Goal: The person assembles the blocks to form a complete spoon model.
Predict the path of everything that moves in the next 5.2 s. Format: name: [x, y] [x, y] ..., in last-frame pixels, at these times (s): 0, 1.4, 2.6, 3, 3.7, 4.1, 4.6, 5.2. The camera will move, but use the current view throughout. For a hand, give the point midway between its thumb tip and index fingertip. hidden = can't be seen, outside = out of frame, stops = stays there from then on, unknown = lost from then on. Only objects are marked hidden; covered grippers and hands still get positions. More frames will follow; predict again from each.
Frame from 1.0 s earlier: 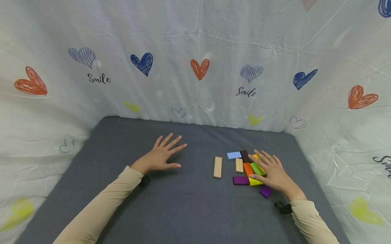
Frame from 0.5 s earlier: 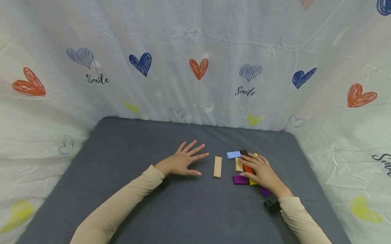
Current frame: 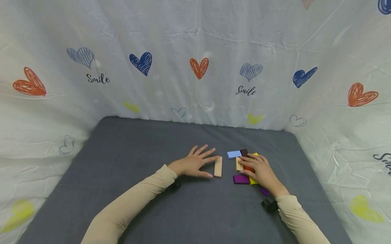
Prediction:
long plain wooden block: [218, 167] [219, 167] [194, 161] [181, 162] [175, 167] stops

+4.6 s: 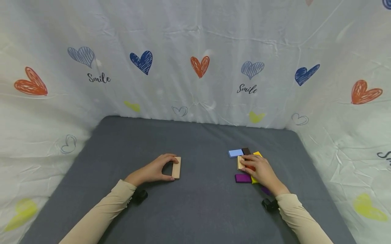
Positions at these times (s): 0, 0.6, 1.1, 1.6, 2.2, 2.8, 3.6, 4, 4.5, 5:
short striped wooden block: [240, 163] [240, 163] [240, 163] [241, 164] [238, 162] [237, 161] [236, 160] [233, 156] [219, 154] [197, 152]
right hand: [240, 165] [240, 166] [242, 160] [241, 159] [240, 158] [239, 159] [240, 161] [236, 158] [222, 155] [201, 152]

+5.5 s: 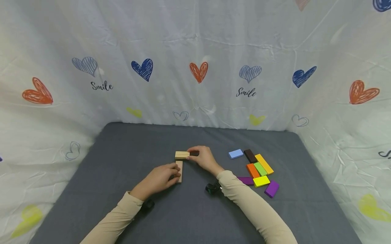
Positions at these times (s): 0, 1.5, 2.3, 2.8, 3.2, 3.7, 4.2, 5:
right hand: [185, 155] [182, 158] [182, 158] [182, 159] [183, 159] [199, 162] [251, 162] [269, 170]

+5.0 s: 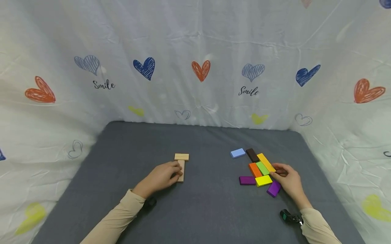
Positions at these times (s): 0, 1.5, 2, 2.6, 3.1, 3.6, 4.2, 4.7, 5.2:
long golden yellow block: [266, 163] [266, 162] [266, 161] [265, 154] [250, 146] [231, 143] [209, 144] [194, 145] [183, 148]
right hand: [271, 169] [271, 169] [272, 167] [272, 160] [258, 150] [238, 145] [216, 145] [200, 146] [190, 147]

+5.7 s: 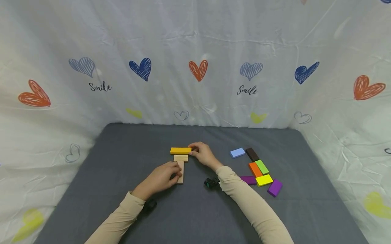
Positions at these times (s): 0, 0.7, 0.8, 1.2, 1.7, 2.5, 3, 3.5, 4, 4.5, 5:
right hand: [187, 150] [187, 151] [187, 151] [187, 152] [187, 152] [189, 152] [193, 155] [213, 163] [238, 167] [256, 171] [269, 179]

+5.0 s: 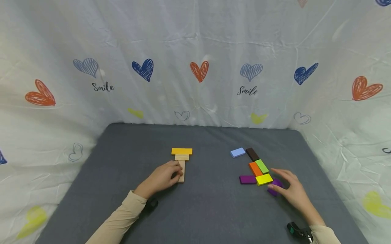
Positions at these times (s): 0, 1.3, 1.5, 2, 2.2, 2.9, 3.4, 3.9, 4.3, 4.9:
bright purple block: [276, 186] [276, 186] [273, 182] [237, 177] [218, 179] [180, 191] stops
right hand: [269, 178] [275, 186] [273, 183] [238, 177] [218, 180] [180, 192] stops

